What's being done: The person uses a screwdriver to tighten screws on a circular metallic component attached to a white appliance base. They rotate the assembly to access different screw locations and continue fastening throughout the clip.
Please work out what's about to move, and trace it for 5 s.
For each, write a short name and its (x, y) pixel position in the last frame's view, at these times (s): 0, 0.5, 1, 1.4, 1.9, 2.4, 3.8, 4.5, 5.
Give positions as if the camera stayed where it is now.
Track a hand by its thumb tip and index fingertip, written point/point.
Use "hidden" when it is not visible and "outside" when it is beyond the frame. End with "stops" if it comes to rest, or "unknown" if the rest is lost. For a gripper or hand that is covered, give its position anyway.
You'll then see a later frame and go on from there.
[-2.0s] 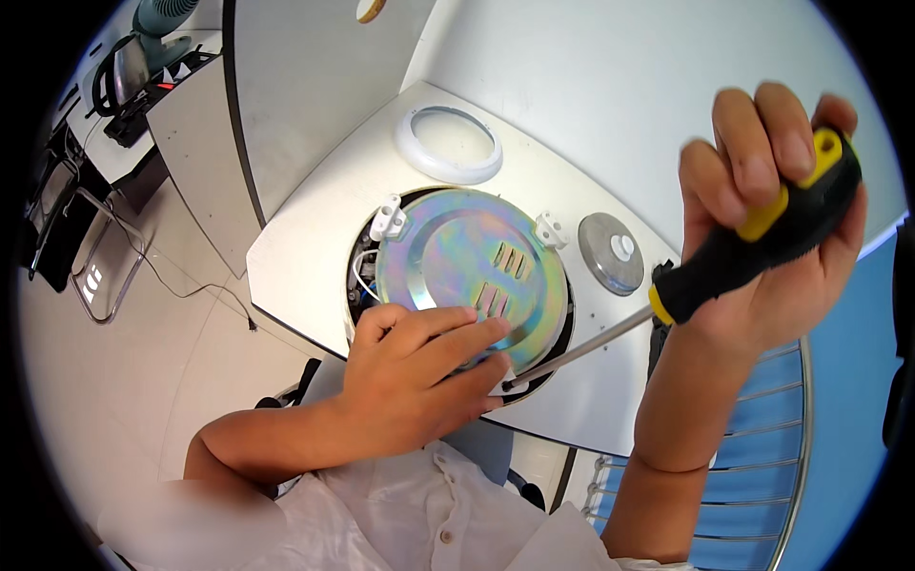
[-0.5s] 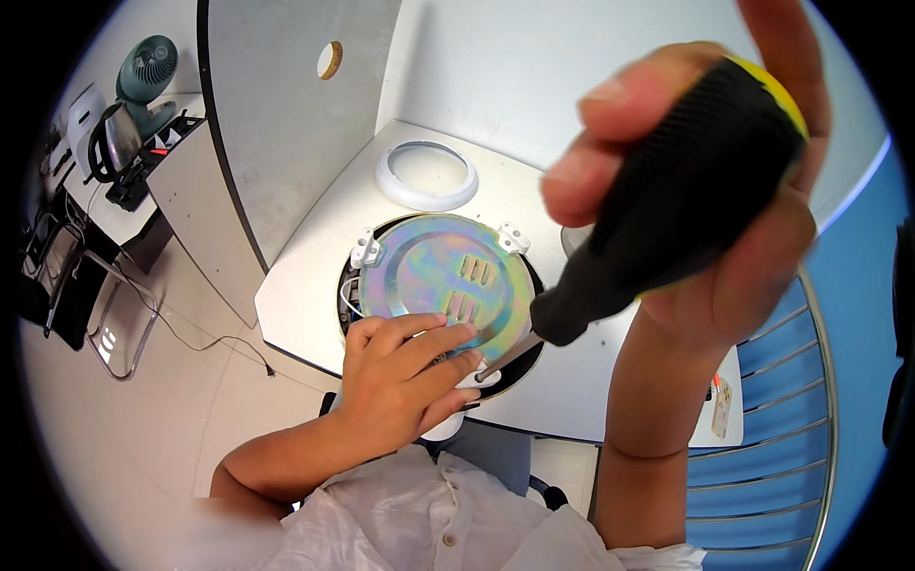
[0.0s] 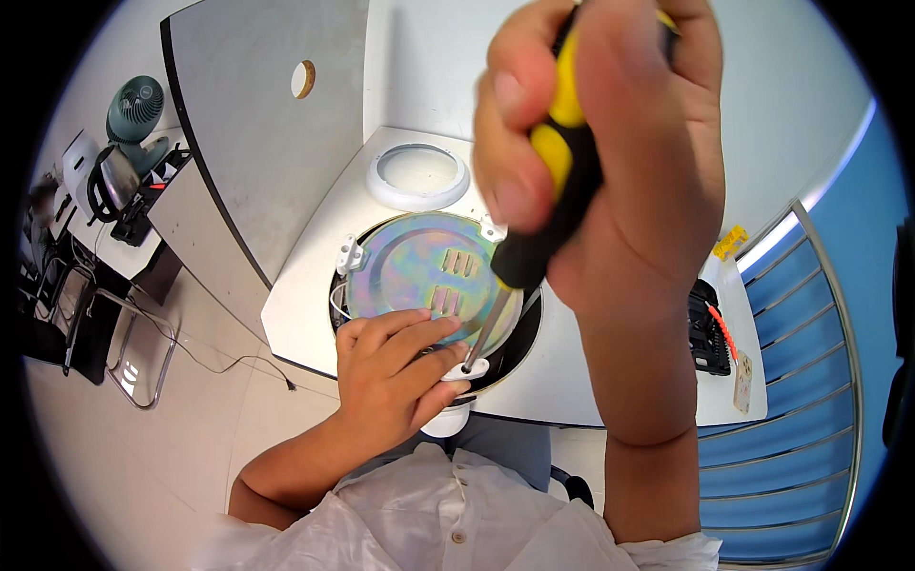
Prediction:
black and yellow screwdriver: (543, 207) (636, 201) (577, 208) (601, 229) (600, 202) (572, 235) (632, 250) (612, 206) (571, 218)
right hand: (673, 257)/(539, 3) (545, 491)/(436, 71) (568, 270)/(444, 6) (642, 298)/(510, 14) (616, 221)/(502, 28) (753, 357)/(633, 66) (784, 169)/outside (713, 140)/(586, 1) (697, 178)/(583, 16)

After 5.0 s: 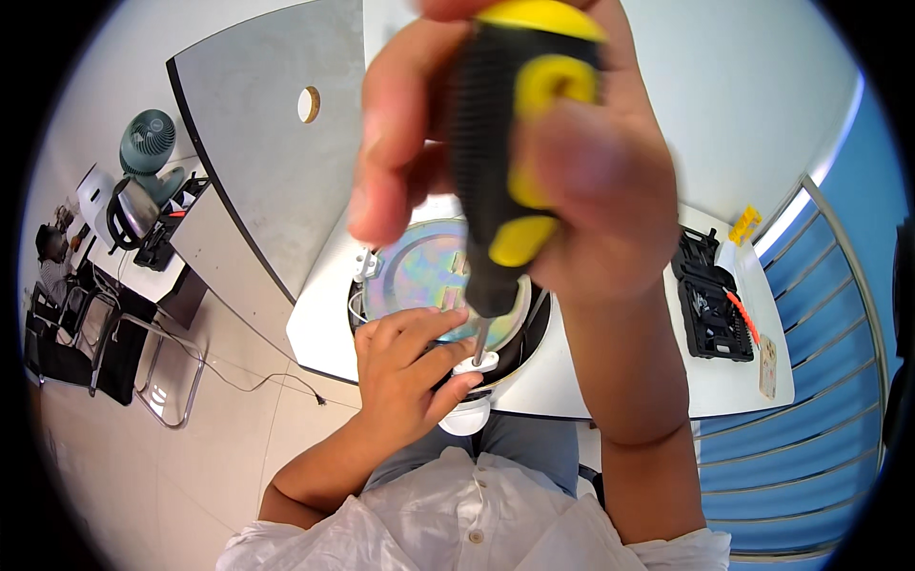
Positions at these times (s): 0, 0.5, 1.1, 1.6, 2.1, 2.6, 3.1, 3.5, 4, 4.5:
black and yellow screwdriver: (508, 200) (477, 198) (459, 209) (476, 203) (507, 176) (495, 188) (495, 211) (516, 213) (531, 190) (488, 213)
left hand: (477, 379)/(466, 349) (475, 382)/(466, 350) (473, 384)/(466, 352) (474, 382)/(465, 354) (476, 381)/(470, 350) (473, 383)/(461, 350) (472, 388)/(465, 355) (434, 369)/(460, 345) stops
right hand: (601, 142)/(505, 26) (610, 232)/(530, 66) (623, 246)/(537, 61) (578, 164)/(522, 49) (548, 118)/(497, 36) (519, 114)/(471, 37) (626, 253)/(574, 105) outside (500, 124)/(443, 12) (472, 85)/(429, 6)

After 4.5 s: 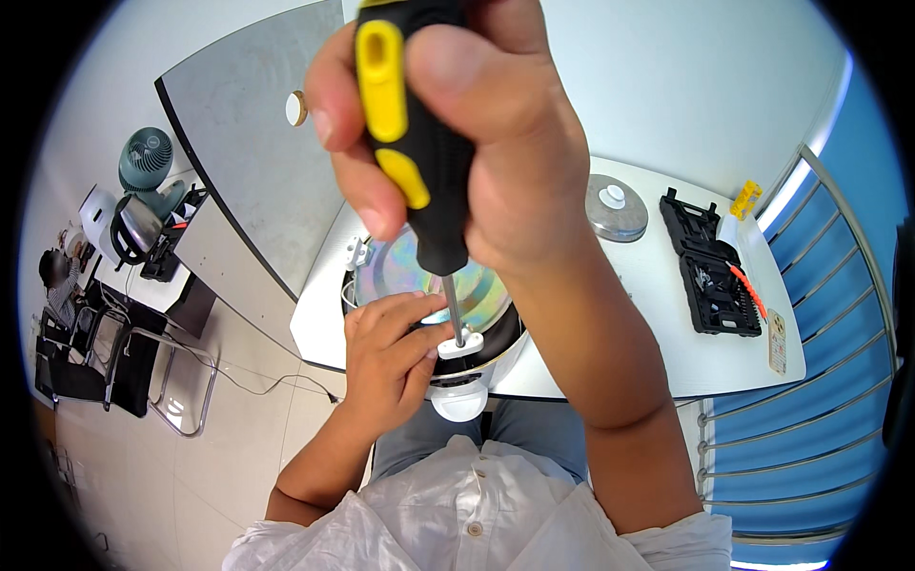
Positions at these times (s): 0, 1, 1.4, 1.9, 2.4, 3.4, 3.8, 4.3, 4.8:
black and yellow screwdriver: (429, 178) (419, 155) (449, 167) (383, 168) (439, 182) (457, 156) (434, 146) (668, 200) (591, 228)
left hand: (428, 351)/(450, 328) (443, 360)/(451, 327) (444, 360)/(451, 329) (446, 356)/(450, 327) (446, 357)/(452, 327) (446, 360)/(454, 328) (450, 358)/(455, 327) (455, 366)/(446, 327) (358, 345)/(377, 311)
right hand: (389, 66)/(364, 7) (459, 147)/(407, 30) (477, 18)/outside (401, 96)/(374, 6) (374, 69)/(384, 20) (351, 88)/(431, 29) (321, 104)/(382, 52) (661, 125)/(659, 122) (577, 234)/(582, 234)

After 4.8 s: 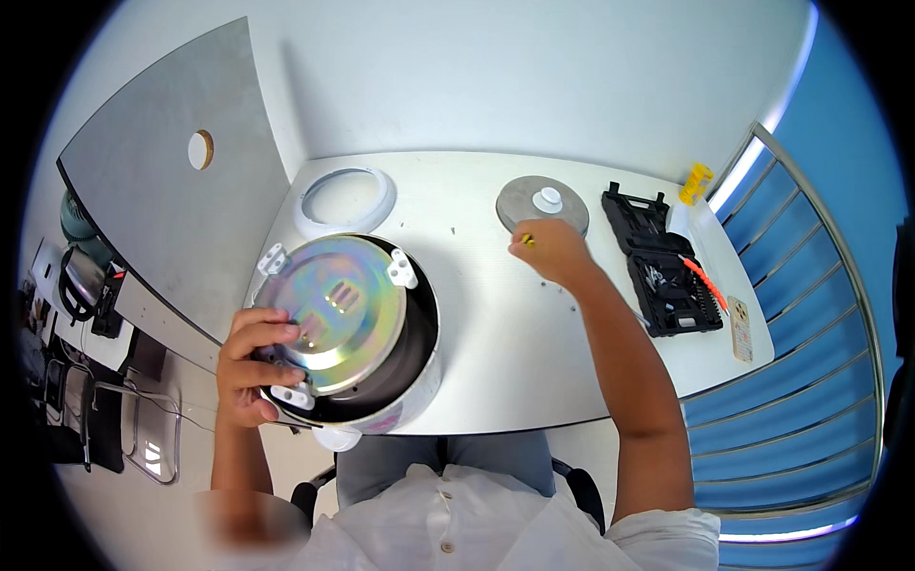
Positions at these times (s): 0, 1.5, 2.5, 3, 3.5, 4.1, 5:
black and yellow screwdriver: (529, 240) (415, 239) (472, 304) (474, 323) (530, 228) (342, 240) (323, 238)
white rice cooker with iridescent metal base plate: (346, 328) (313, 372) (340, 325) (334, 326) (305, 347) stops
small metal screw: hidden (353, 230) (421, 313) (409, 321) (350, 395) (275, 388) (271, 388)
left hand: (278, 420)/(296, 375) (350, 224)/(355, 255) (404, 373)/(393, 314) (390, 376)/(385, 324) (337, 426)/(328, 374) (355, 426)/(339, 392) (353, 430)/(337, 396)
right hand: (513, 248)/(519, 248) (366, 239)/(348, 227) (437, 308)/(425, 303) (454, 321)/(416, 296) outside outside/(261, 9) outside/(201, 11)

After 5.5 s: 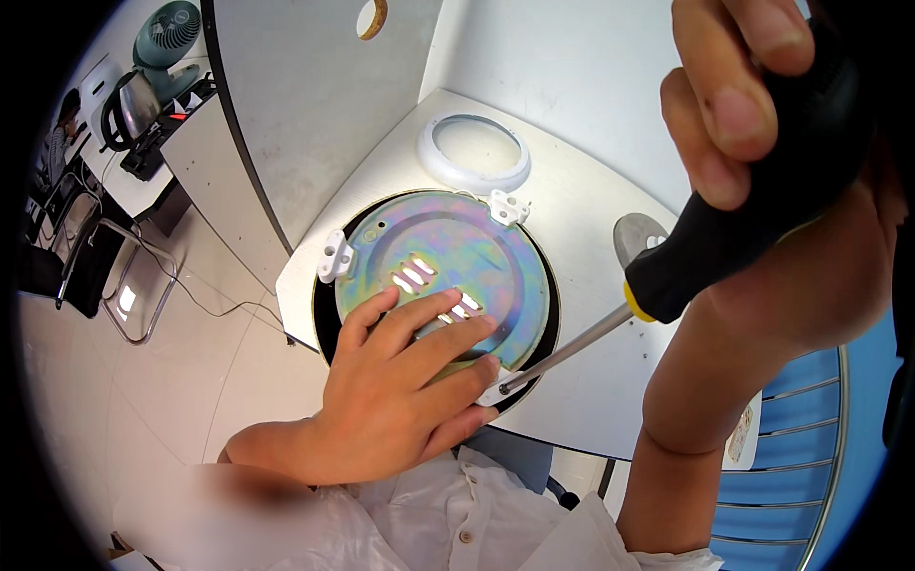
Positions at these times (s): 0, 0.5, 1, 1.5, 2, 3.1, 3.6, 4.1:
black and yellow screwdriver: (708, 236) (751, 284) (842, 465) (791, 397) (703, 291) (722, 279) (793, 379) (793, 395)
white rice cooker with iridescent metal base plate: (439, 300) (439, 299) (444, 314) stops
small metal screw: (505, 388) (496, 447) hidden hidden hidden hidden hidden hidden
left hand: (476, 416)/(480, 377) (482, 412)/(490, 373) (482, 401)/(484, 366) (474, 390)/(476, 355) (474, 391)/(465, 353) stops

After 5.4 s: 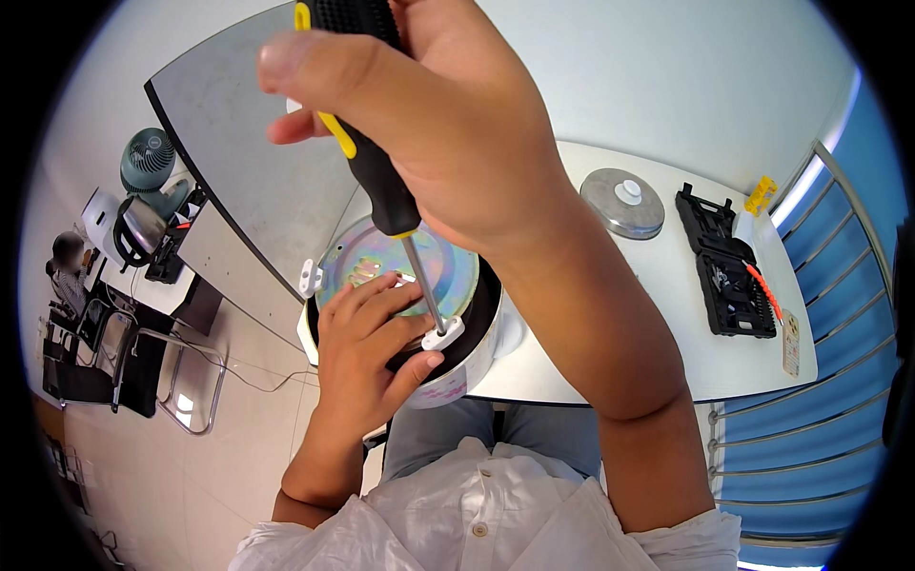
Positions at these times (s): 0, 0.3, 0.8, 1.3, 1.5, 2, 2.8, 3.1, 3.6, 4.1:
black and yellow screwdriver: (379, 178) (375, 173) (385, 169) (400, 170) (390, 164) (374, 175) (365, 181) (395, 178) (375, 178) (389, 182)
right hand: outside outside outside (332, 18)/(283, 1) (287, 53)/outside (278, 97)/(277, 19) (248, 61)/outside (247, 33)/outside outside outside

